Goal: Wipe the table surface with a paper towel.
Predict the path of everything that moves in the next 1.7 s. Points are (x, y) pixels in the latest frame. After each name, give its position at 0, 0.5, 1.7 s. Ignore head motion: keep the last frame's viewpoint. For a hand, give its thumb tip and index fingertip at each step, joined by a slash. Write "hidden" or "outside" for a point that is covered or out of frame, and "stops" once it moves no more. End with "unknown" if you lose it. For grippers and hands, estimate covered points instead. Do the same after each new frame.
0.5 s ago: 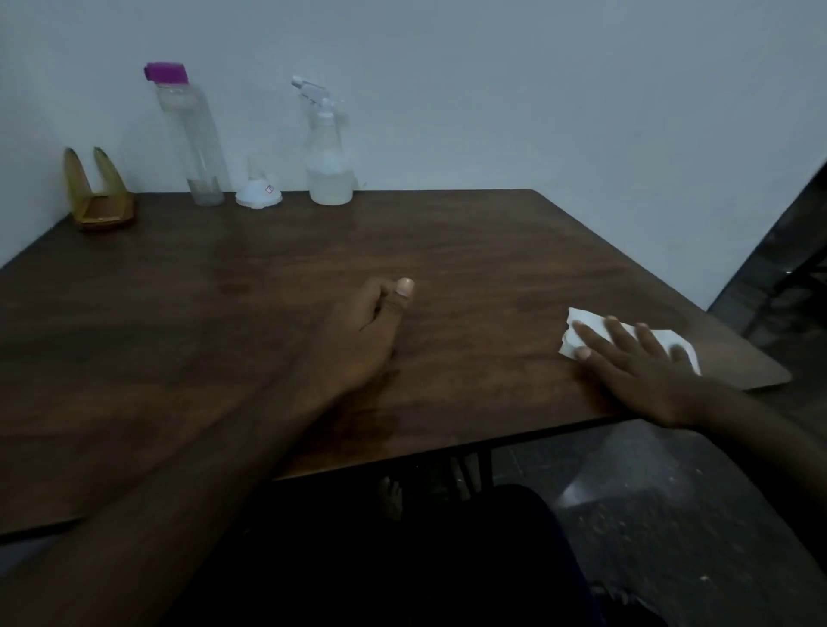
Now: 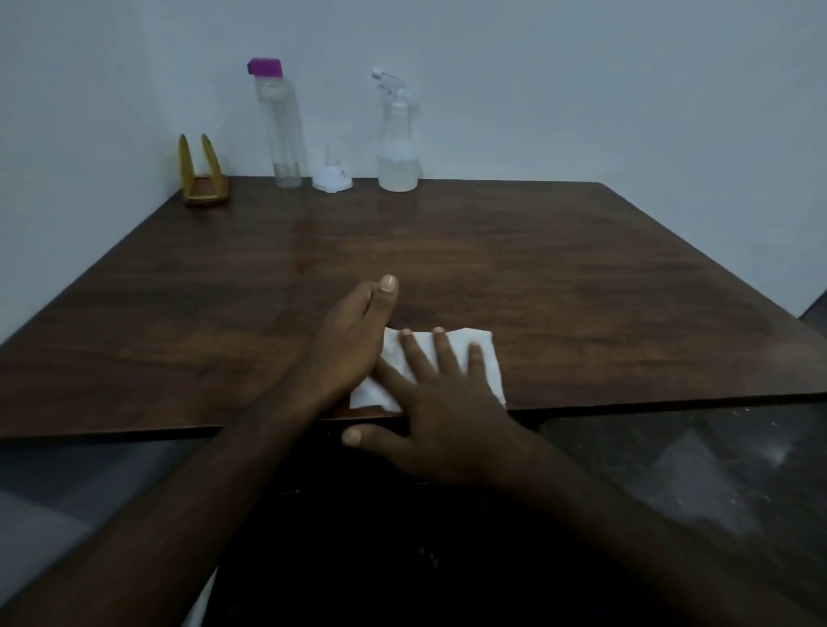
white paper towel: (429, 367) (403, 421) (757, 457)
left hand: (394, 269)/(403, 306) (369, 282)/(408, 316) (727, 429)/(697, 403)
right hand: (352, 429)/(365, 341) (397, 439)/(344, 393) outside/(799, 415)

